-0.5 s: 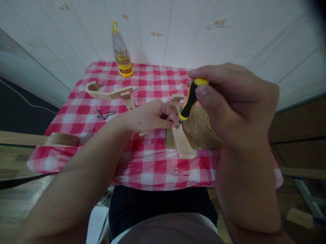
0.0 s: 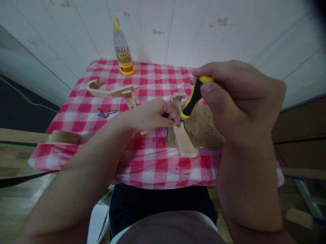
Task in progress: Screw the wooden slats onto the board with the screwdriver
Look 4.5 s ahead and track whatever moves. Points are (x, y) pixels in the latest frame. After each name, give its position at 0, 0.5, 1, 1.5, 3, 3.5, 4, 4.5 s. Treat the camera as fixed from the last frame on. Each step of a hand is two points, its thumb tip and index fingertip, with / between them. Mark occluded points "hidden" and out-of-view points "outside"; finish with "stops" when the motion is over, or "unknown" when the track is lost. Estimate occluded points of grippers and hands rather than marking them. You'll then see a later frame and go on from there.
right hand: (205, 91)/(189, 80) (189, 95)/(181, 84) (190, 98)/(190, 87) (189, 95)/(184, 93) (197, 98)/(180, 80) (189, 94)/(179, 76) (186, 94)/(189, 84) (202, 90)/(192, 72)

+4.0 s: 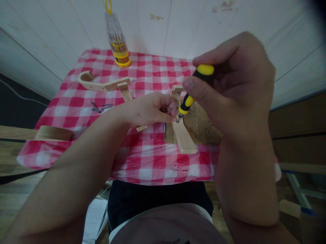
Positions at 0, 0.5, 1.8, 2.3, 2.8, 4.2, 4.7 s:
right hand: (185, 85)/(189, 72) (203, 80)/(193, 58) (195, 84)/(195, 71) (200, 84)/(188, 69) (198, 86)/(187, 69) (186, 87)/(190, 85) (200, 88)/(182, 68)

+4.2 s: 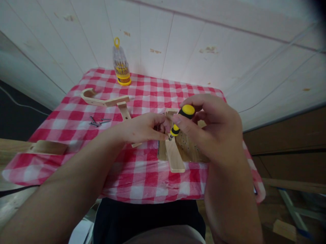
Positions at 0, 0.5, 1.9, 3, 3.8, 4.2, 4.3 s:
yellow and black screwdriver: (180, 121) (182, 120) (176, 124) (195, 101) (109, 121) (151, 118) (155, 117)
curved wooden slat: (172, 146) (172, 146) (171, 145) (168, 137) stops
curved wooden slat: (126, 116) (126, 116) (126, 116) (128, 128) hidden hidden hidden
left hand: (171, 138)/(168, 135) (170, 139)/(167, 136) (170, 140)/(169, 135) (147, 124)/(132, 133) unknown
right hand: (176, 117)/(179, 116) (187, 119)/(172, 105) (178, 119)/(179, 112) (208, 91)/(207, 83) unknown

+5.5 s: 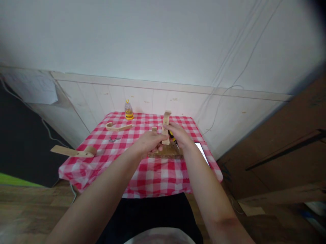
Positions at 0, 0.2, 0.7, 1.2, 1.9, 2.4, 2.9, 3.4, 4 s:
yellow and black screwdriver: (173, 139) (173, 142) (170, 145) (167, 135) stops
curved wooden slat: (154, 139) (154, 139) (154, 139) (154, 146) stops
curved wooden slat: (166, 127) (164, 130) (162, 136) (164, 143) stops
left hand: (167, 137)/(164, 145) (166, 134)/(163, 145) (161, 132)/(159, 136) (162, 137)/(160, 141) (160, 139)/(159, 144) (156, 137)/(158, 138) (154, 140)/(160, 140) stops
right hand: (163, 127)/(162, 130) (162, 127)/(162, 131) (161, 130)/(158, 133) (162, 135)/(161, 131) (164, 140)/(163, 134) (164, 141)/(163, 134) (165, 140)/(162, 134) stops

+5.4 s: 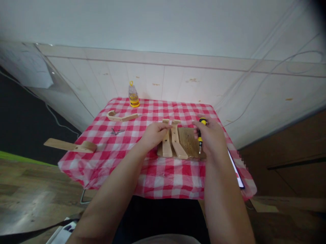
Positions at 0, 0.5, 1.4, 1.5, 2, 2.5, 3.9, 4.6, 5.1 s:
yellow and black screwdriver: (201, 134) (196, 128) (176, 130) (172, 132) (124, 142) (129, 136) (200, 120) (202, 111) (203, 110)
left hand: (166, 130)/(173, 128) (162, 130)/(169, 129) (138, 137)/(141, 140) (137, 137)/(140, 140) (107, 140)/(115, 137) (119, 138)/(124, 135) (138, 125)/(135, 124) (172, 133)/(174, 134) (173, 129)/(175, 130)
right hand: (190, 122)/(193, 116) (196, 116)/(199, 111) (179, 132)/(187, 122) (174, 136)/(181, 126) (122, 148)/(127, 137) (129, 139)/(136, 132) (207, 123)/(215, 115) (205, 112)/(206, 106) (205, 111)/(210, 105)

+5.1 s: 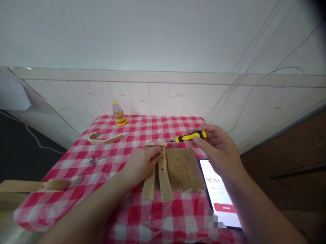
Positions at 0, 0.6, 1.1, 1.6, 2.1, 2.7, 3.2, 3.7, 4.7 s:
yellow and black screwdriver: (189, 137) (183, 145) (182, 148) (180, 151) (181, 149) (177, 146) (162, 144) (160, 140) (166, 145)
left hand: (160, 155)/(164, 155) (163, 158)/(166, 158) (164, 159)/(168, 157) (164, 160)/(166, 156) (164, 160)/(167, 159) (165, 159)/(168, 158) (164, 157)/(168, 160) (163, 158)/(165, 162) (164, 157)/(165, 159)
right hand: (192, 139)/(196, 132) (186, 150)/(187, 139) (185, 152)/(184, 141) (183, 157)/(181, 145) (184, 154)/(180, 143) (178, 148)/(173, 135) (165, 143)/(153, 137) (157, 138)/(153, 135) (166, 139)/(159, 130)

